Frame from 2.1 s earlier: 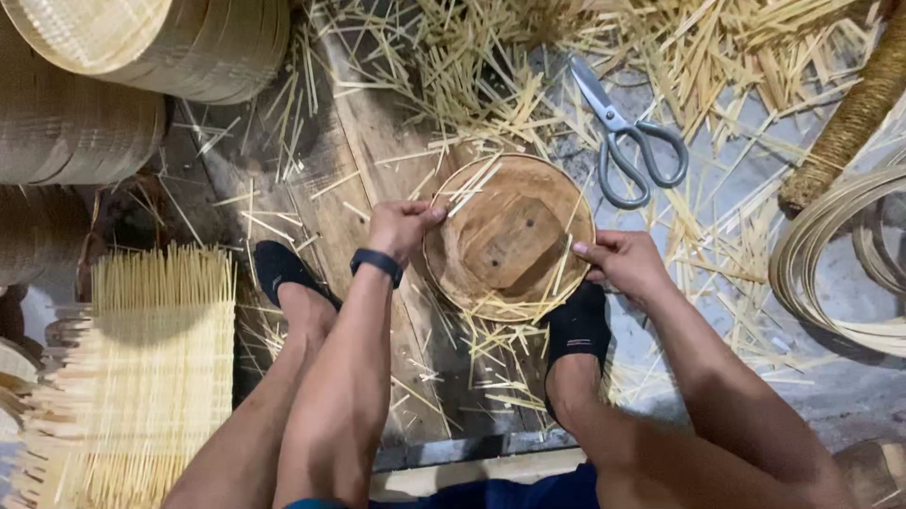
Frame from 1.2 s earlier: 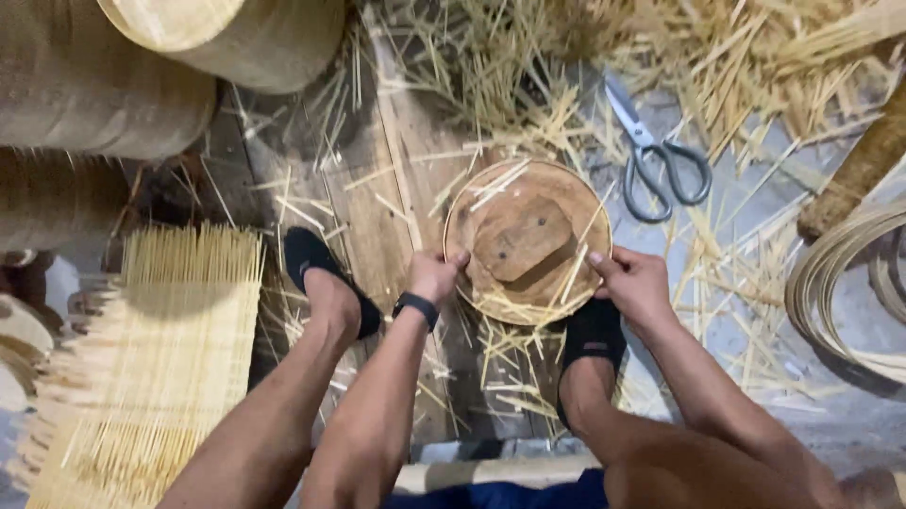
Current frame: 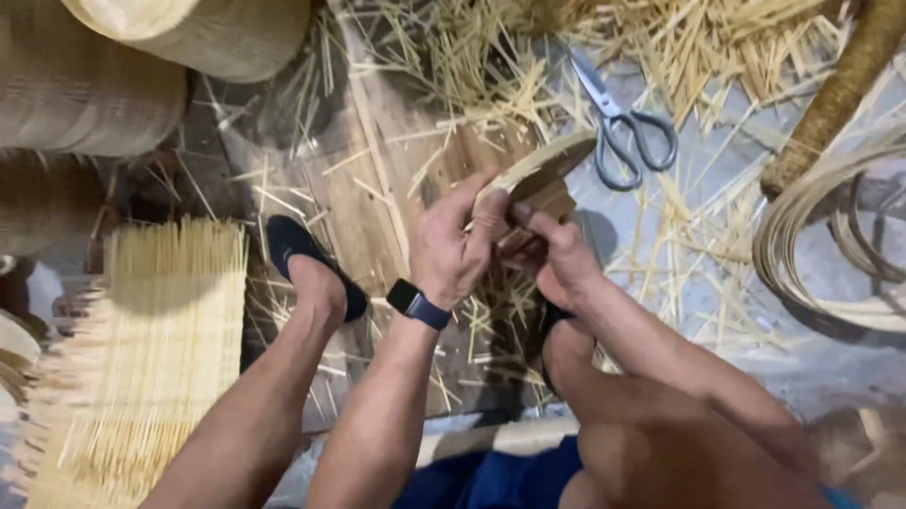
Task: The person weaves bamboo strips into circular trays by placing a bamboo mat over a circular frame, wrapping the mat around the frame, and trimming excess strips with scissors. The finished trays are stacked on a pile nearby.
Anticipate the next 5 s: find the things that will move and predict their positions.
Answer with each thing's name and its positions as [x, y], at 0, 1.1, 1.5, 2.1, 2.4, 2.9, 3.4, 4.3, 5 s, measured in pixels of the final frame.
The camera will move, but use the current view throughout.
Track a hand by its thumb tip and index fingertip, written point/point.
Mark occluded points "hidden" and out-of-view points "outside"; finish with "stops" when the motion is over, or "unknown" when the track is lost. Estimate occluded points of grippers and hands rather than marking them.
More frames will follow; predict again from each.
round woven bamboo tray: [535, 167] [361, 198] [458, 207] [476, 222] [481, 224] [486, 202] [476, 176] outside hidden
round wooden mold: [541, 198] [490, 227] hidden hidden hidden hidden [367, 232] stops
woven bamboo mat: [167, 346] [167, 346] [167, 346] [167, 346] [167, 346] [167, 346] [167, 346] [167, 346] [154, 375]
left hand: [502, 209]/[488, 178] [255, 213]/[281, 218] [356, 220]/[370, 202] [401, 222]/[397, 215] [400, 220]/[391, 217] [393, 223]/[360, 202] [460, 287]/[467, 251] [117, 55]/[133, 38] [251, 362]/[210, 352]
right hand: [531, 214]/[510, 214] [582, 221]/[552, 206] [562, 231]/[558, 209] [558, 232]/[559, 214] [555, 249]/[568, 244] [554, 255]/[569, 257] [573, 266]/[563, 266] [584, 260]/[574, 264] [575, 263]/[567, 268]

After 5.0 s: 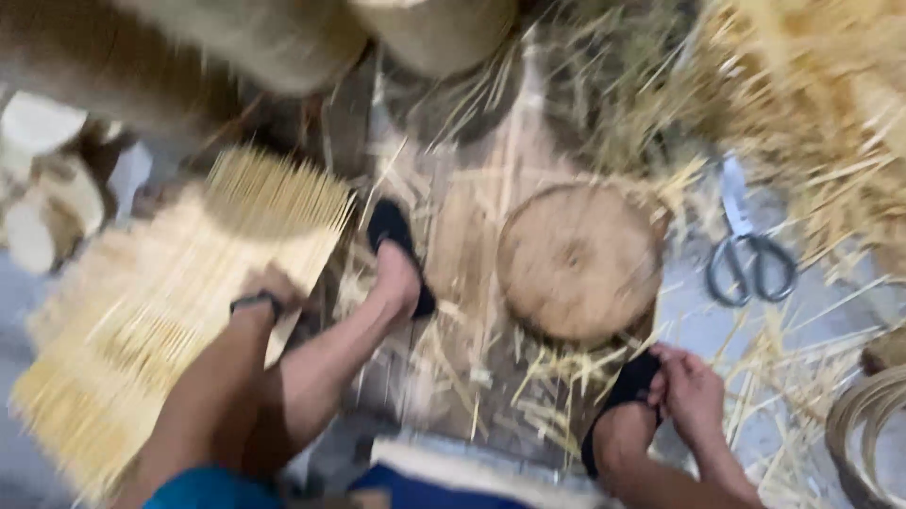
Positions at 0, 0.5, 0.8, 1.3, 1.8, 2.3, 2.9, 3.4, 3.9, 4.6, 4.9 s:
woven bamboo mat: [219, 276] [369, 238] [602, 265] [609, 260] [621, 259] [622, 260] [611, 263] stops
thin bamboo hoop: hidden hidden hidden hidden hidden hidden outside [749, 328] [666, 415] [751, 500] [716, 239]
left hand: [311, 306]/[276, 278] [400, 272]/[408, 257] [568, 364]/[593, 337] [563, 297]/[533, 251] [571, 297]/[539, 252] [589, 356]/[632, 314] [685, 313]/[669, 248] [610, 229]/[640, 226] [667, 350]/[664, 321] [616, 257]/[622, 344] [531, 211]/[558, 234]
right hand: [662, 357]/[648, 357] [700, 345]/[680, 344] [726, 322]/[715, 311] [728, 321]/[770, 299] [667, 318]/[706, 293] [771, 352]/[819, 337] outside outside [694, 334]/[704, 304] [644, 347]/[651, 350] outside/[900, 267]

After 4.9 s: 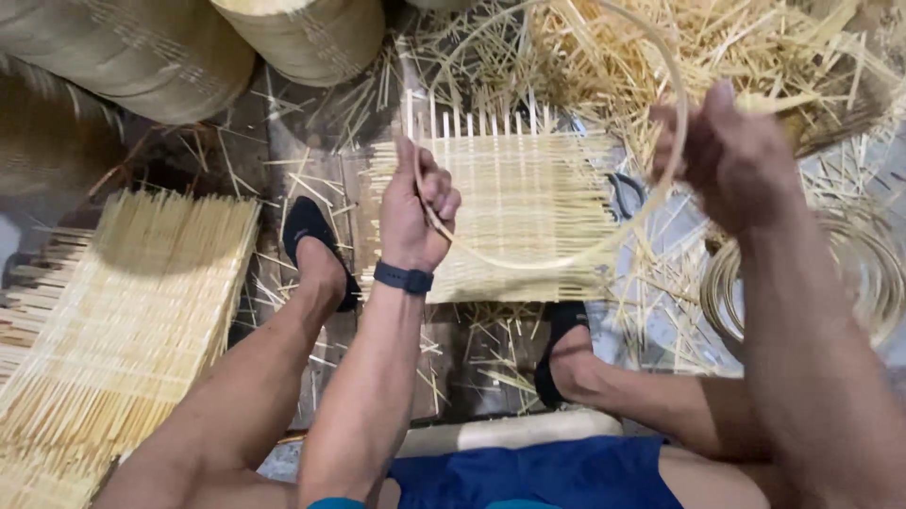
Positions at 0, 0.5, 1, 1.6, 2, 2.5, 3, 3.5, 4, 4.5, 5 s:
woven bamboo mat: [498, 209] [498, 209] [498, 209] [498, 209] [498, 209] [498, 209] [498, 209] [512, 205] [512, 222] [503, 231] [505, 226]
thin bamboo hoop: [549, 134] [542, 163] [527, 204] [498, 193] [495, 216] [493, 231] [499, 229] [512, 217] [512, 225] [502, 232] [505, 223]
left hand: [412, 148]/[439, 165] [423, 145]/[431, 174] [422, 160]/[430, 189] [402, 186]/[407, 195] [421, 228]/[413, 218] [424, 233]/[416, 227] [431, 237]/[422, 231] [501, 166]/[497, 153] [498, 162]/[494, 161] [497, 158]/[485, 173] [484, 160]/[470, 143]
right hand: [694, 103]/[658, 126] [675, 145]/[626, 178] [657, 146]/[637, 188] [586, 191]/[587, 187] [567, 214]/[572, 209] [568, 216]/[574, 213] [569, 219]/[574, 218] [471, 305]/[470, 252] [520, 168]/[525, 140] [533, 174]/[530, 164] [479, 141]/[475, 141]

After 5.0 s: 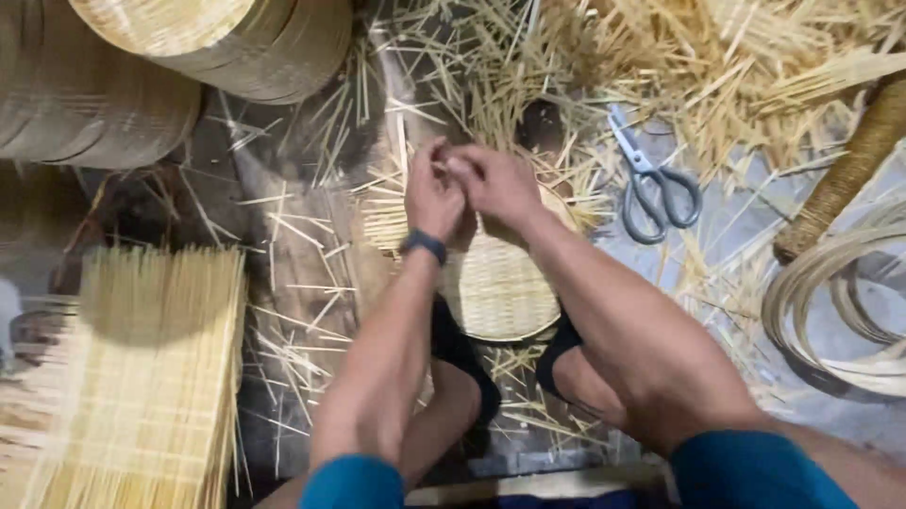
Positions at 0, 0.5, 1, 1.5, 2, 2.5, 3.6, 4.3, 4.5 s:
round wooden mold: hidden hidden hidden [511, 284] [542, 264] [528, 264] [534, 271] [537, 281] [537, 282]
woven bamboo mat: [498, 269] [490, 282] [537, 251] [522, 225] [547, 266] [532, 272] [545, 288] [542, 294] [540, 293]
large metal scissors: [647, 173] [647, 173] [647, 173] [634, 196] [671, 258] [588, 286] [618, 246] [605, 224] [598, 225]
left hand: [467, 186]/[449, 163] [415, 210]/[419, 221] [492, 221]/[451, 205] [459, 325]/[461, 308] [558, 312]/[531, 231] [551, 290]/[502, 233] [542, 300]/[504, 228] [523, 319]/[535, 239] [525, 315]/[540, 244]
right hand: [453, 176]/[450, 173] [421, 205]/[444, 207] [777, 251]/[785, 246] [646, 249]/[671, 221] [670, 298]/[665, 281] [587, 303]/[592, 320] [627, 265]/[654, 251] [640, 244]/[651, 230] [631, 243]/[642, 228]

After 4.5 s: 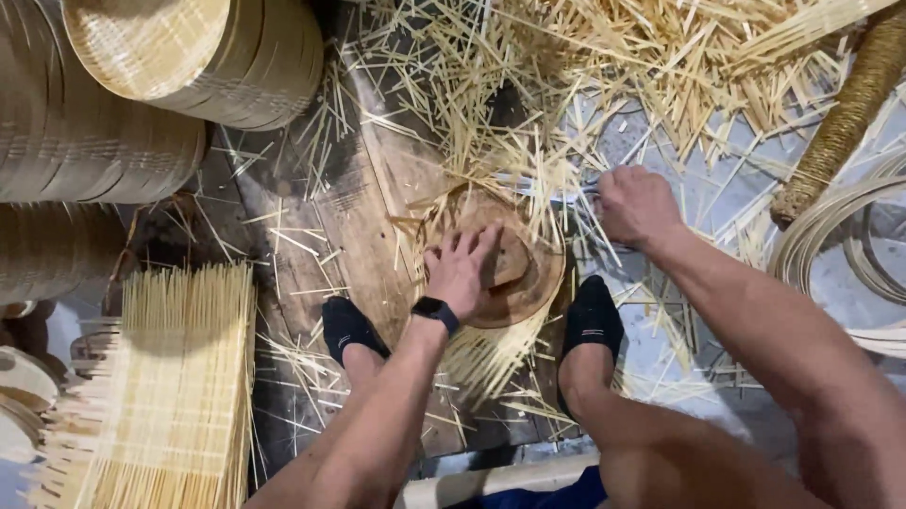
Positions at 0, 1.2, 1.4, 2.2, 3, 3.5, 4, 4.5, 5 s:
round wooden mold: [500, 259] [496, 267] [493, 266] [498, 264] [493, 266] [491, 272] [487, 271] [484, 287] [493, 296]
woven bamboo mat: [498, 269] [482, 267] [483, 266] [491, 262] [486, 266] [486, 272] [483, 271] [484, 287] [493, 296]
large metal scissors: [573, 195] [555, 198] [562, 199] [558, 199] [551, 208] [537, 204] [533, 204] [730, 102] [662, 192]
left hand: [493, 292]/[497, 220] [513, 308]/[499, 228] [514, 273]/[449, 224] [499, 301]/[489, 234] [524, 299]/[506, 241] [501, 326]/[520, 265] [507, 320]/[508, 268] [451, 233]/[435, 212] [514, 223]/[501, 216]
right hand: [601, 210]/[612, 192] [597, 213]/[602, 187] [583, 209]/[584, 181] [574, 214]/[600, 188] [585, 212]/[601, 203] [587, 213]/[583, 194] [614, 162]/[591, 165] [696, 123]/[721, 132] [565, 263]/[566, 263]

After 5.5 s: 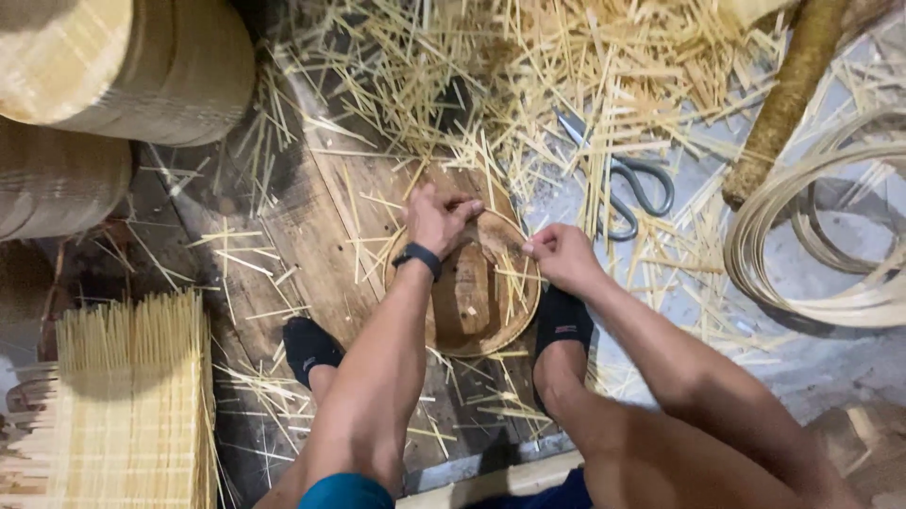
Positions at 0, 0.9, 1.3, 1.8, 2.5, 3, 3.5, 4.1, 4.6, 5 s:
round wooden mold: [469, 283] [467, 256] [460, 246] [448, 222] [524, 250] [502, 242] [477, 236] [452, 230] stops
woven bamboo mat: [469, 283] [464, 259] [458, 249] [445, 228] [413, 236] [375, 261] [438, 246] [292, 123] [1, 37] [11, 49]
left hand: [481, 206]/[467, 199] [401, 293]/[421, 286] [440, 304]/[449, 294] [421, 306]/[419, 295] [346, 247]/[358, 239] [259, 258]/[283, 257] [363, 207]/[346, 200] [303, 240]/[311, 215] [84, 104]/[86, 96] [96, 105]/[57, 67]
right hand: [527, 248]/[537, 248] [540, 273]/[533, 274] [528, 267]/[524, 272] [515, 253]/[532, 219] [543, 238]/[515, 228] [588, 231]/[532, 236] [538, 262]/[518, 264] [528, 262]/[519, 257] stops

